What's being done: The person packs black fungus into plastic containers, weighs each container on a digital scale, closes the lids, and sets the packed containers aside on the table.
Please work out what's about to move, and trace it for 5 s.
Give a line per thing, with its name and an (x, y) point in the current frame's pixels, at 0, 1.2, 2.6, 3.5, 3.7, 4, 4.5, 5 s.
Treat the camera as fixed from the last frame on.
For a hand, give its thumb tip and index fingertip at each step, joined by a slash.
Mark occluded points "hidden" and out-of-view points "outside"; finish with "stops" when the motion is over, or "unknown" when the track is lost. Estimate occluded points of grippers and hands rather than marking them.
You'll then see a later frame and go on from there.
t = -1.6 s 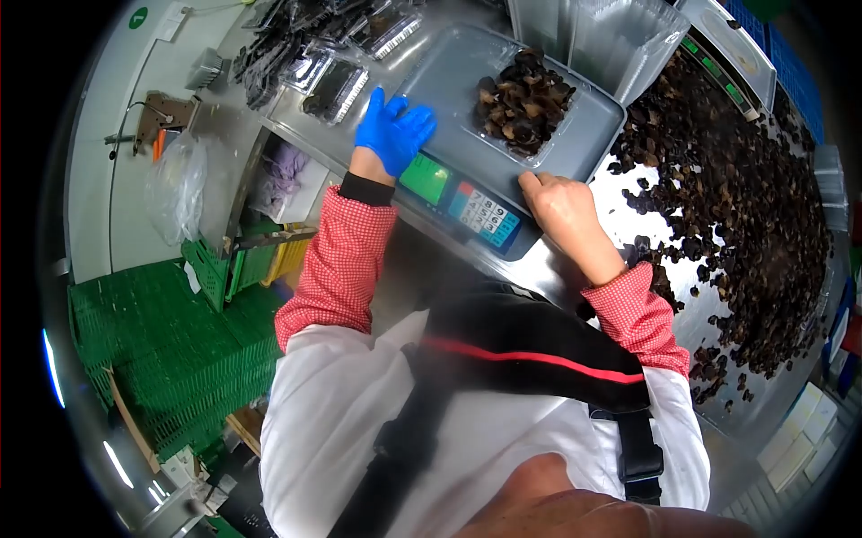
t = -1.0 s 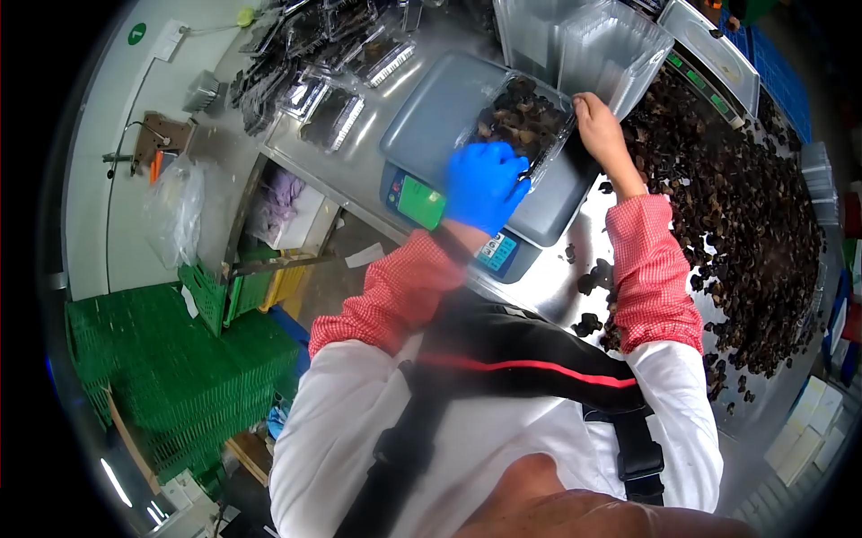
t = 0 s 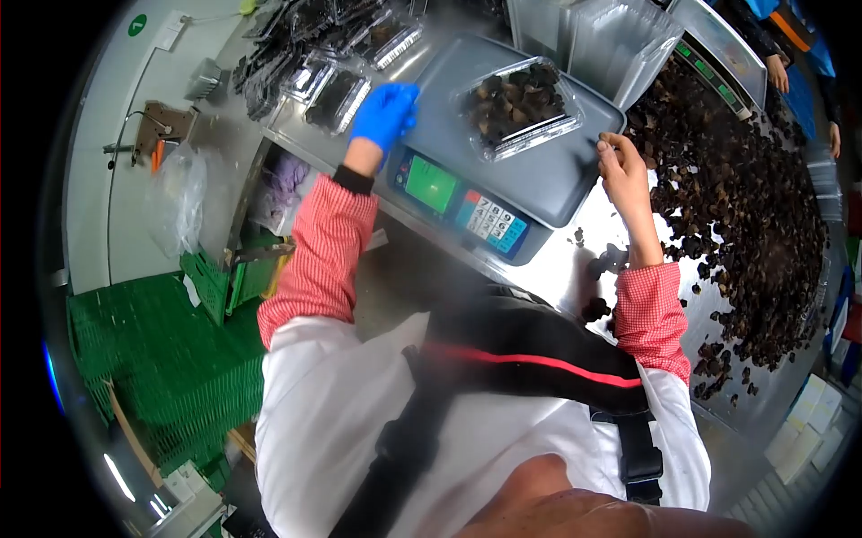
clear plastic clamshell container: (520, 108) (351, 29) hidden hidden hidden hidden hidden hidden
handful of black fungus: hidden hidden hidden (676, 201) (672, 213) (651, 165) (544, 125) (538, 131)
left hand: (417, 91)/(417, 98) (387, 18)/(397, 15) (676, 199)/(665, 152) (666, 214)/(690, 182) (660, 221)/(685, 190) (644, 186)/(673, 136) (517, 150)/(536, 92) (455, 130)/(460, 113)
right hand: (599, 144)/(599, 140) (623, 51)/(634, 51) (731, 222)/(754, 215) (682, 221)/(697, 195) (679, 229)/(689, 204) (657, 192)/(671, 151) (554, 155)/(562, 91) (605, 154)/(607, 134)

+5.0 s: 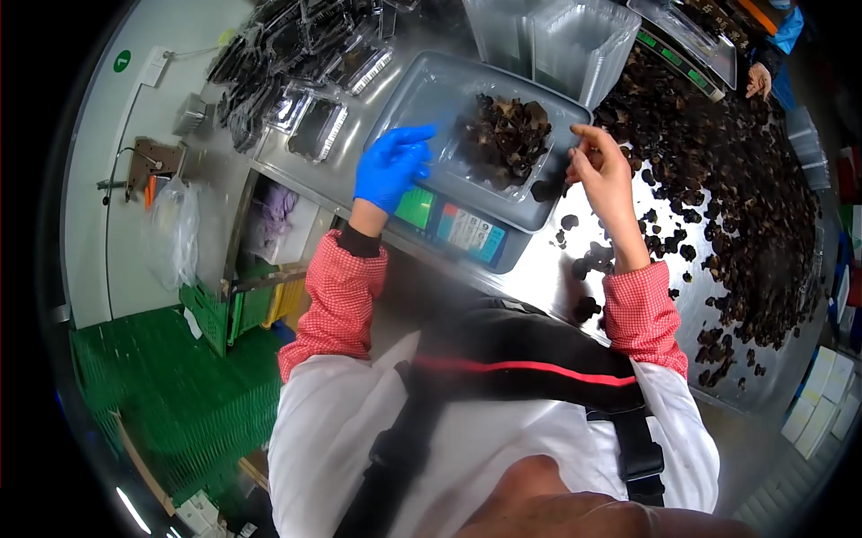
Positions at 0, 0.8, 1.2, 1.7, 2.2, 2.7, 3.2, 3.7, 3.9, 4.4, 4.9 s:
clear plastic clamshell container: (471, 129) (471, 129) (471, 129) (468, 124) (475, 127) (514, 134) (486, 118) (349, 38) (283, 3) outside hidden
clear plastic clamshell container: hidden hidden hidden hidden hidden hidden hidden hidden hidden (580, 30) (477, 125)
handful of black fungus: (505, 137) (505, 137) (505, 137) (504, 136) (505, 136) (512, 131) (482, 115) (357, 39) (290, 7) hidden hidden
left hand: (422, 147)/(427, 130) (378, 159)/(394, 152) (371, 136)/(385, 139) (370, 127)/(399, 122) (380, 123)/(411, 113) (510, 177)/(507, 151) (462, 167)/(468, 172) (317, 76)/(328, 73) (285, 24)/(308, 21) (440, 138)/(462, 133) (535, 237)/(546, 248)
right hand: (570, 153)/(571, 133) (549, 155)/(565, 131) (553, 124)/(553, 124) (550, 115)/(546, 106) (548, 112)/(546, 100) (587, 105)/(593, 98) (551, 125)/(554, 137) (528, 60)/(540, 44) (568, 49)/(582, 33) (578, 41)/(584, 47) (521, 163)/(528, 149)

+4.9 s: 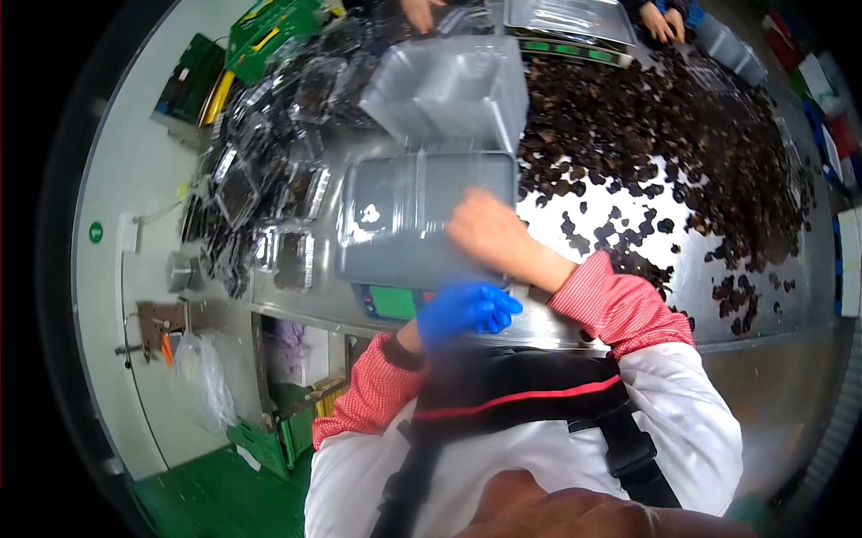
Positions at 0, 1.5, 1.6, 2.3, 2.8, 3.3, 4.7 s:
handful of black fungus: hidden hidden hidden hidden hidden (619, 213) (438, 209)
left hand: (494, 303)/(512, 305) (595, 245)/(598, 234) (595, 251)/(597, 239) (587, 210)/(567, 182) (597, 229)/(584, 172) (591, 246)/(587, 183) (449, 230)/(420, 175)
right hand: (463, 239)/(462, 225) (624, 187)/(628, 148) (627, 150)/(636, 117) (623, 216)/(626, 177) (619, 204)/(621, 176) (650, 244)/(664, 187) (455, 222)/(435, 172)

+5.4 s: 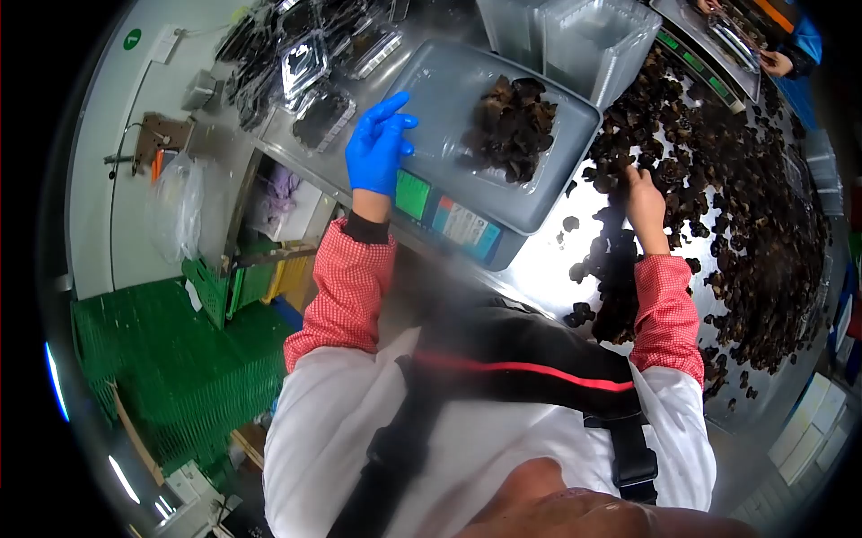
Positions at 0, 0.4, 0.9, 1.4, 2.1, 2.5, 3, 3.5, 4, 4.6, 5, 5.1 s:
clear plastic clamshell container: (474, 118) (474, 118) (474, 118) (474, 118) (515, 122) (498, 107) (491, 100) (306, 1) hidden hidden hidden hidden
clear plastic clamshell container: hidden hidden hidden hidden hidden hidden hidden hidden (583, 21) (481, 120) stops
handful of black fungus: (510, 126) (510, 126) (510, 126) (510, 126) (514, 115) (492, 102) (479, 93) (298, 4) hidden hidden hidden hidden
left hand: (400, 119)/(402, 98) (399, 129)/(404, 109) (368, 141)/(376, 126) (377, 146)/(402, 145) (508, 176)/(511, 147) (460, 156)/(453, 151) (428, 139)/(436, 138) (298, 40)/(317, 37) (433, 124)/(455, 120) (598, 240)/(608, 246) (625, 231)/(625, 197) (623, 226)/(622, 192)
right hand: (629, 189)/(630, 165) (588, 125)/(586, 118) (587, 185)/(588, 172) (578, 155)/(583, 138) (574, 89)/(569, 93) (558, 118)/(560, 129) (541, 109)/(544, 118) (573, 36)/(585, 27) (569, 24)/(575, 22) (618, 186)/(647, 162) (737, 156)/(761, 149) (736, 137)/(758, 133)

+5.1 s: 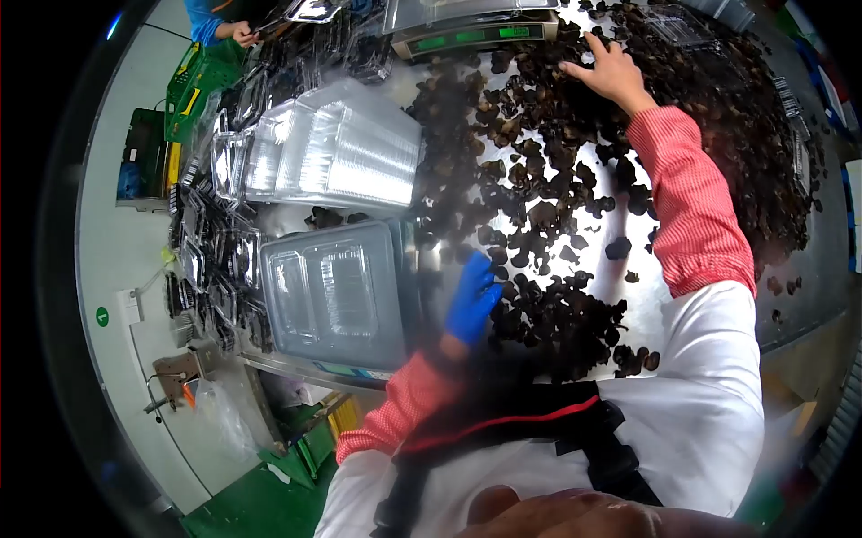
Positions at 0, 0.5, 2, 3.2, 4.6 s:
handful of black fungus: hidden hidden (521, 242) (523, 255) (321, 312)
left hand: (495, 290)/(478, 252) (511, 270)/(489, 234) (491, 282)/(469, 250) (509, 270)/(513, 230) (312, 325)/(285, 294)
right hand: (563, 70)/(587, 36) (533, 257)/(528, 226) (521, 210)/(528, 164) (533, 270)/(526, 233) (336, 310)/(306, 293)

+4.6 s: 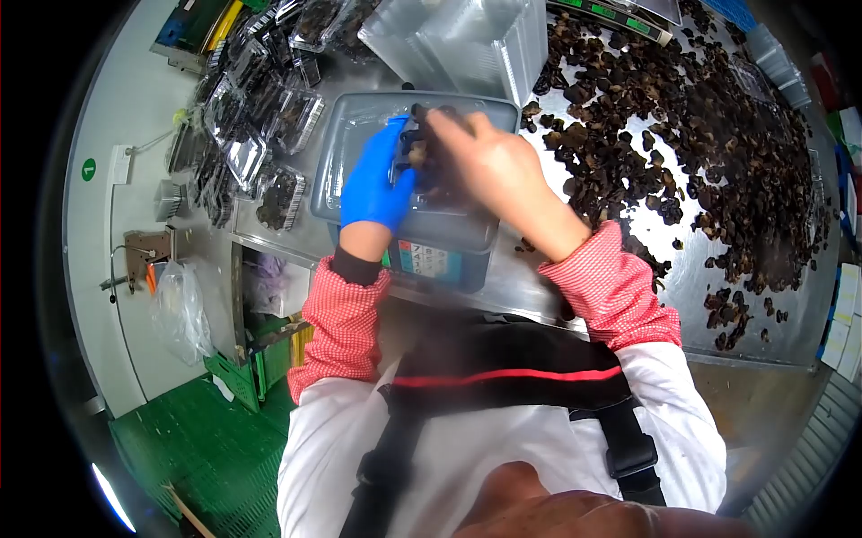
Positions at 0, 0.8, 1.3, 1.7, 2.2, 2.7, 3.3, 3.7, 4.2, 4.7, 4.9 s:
clear plastic clamshell container: (391, 159) (391, 159) (391, 159) (391, 159) (391, 159) (391, 159) (391, 159) (391, 159) (391, 159) (398, 156) (438, 144)
left hand: (407, 169)/(399, 120) (454, 188)/(458, 160) (479, 213)/(490, 195) (521, 246)/(540, 233) (540, 250)/(556, 240) (595, 304)/(614, 298) (541, 289)/(555, 275) (512, 290)/(520, 272) (365, 232)/(376, 212) (308, 191)/(332, 168) (425, 204)/(409, 173)
right hand: (468, 150)/(444, 119) (544, 120)/(546, 106) (565, 127)/(565, 124) (537, 119)/(540, 103) (665, 250)/(659, 253) (679, 399)/(677, 390) (597, 237)/(602, 222) (510, 172)/(509, 162) (511, 148)/(507, 139) (459, 120)/(448, 106) (486, 83)/(481, 82)

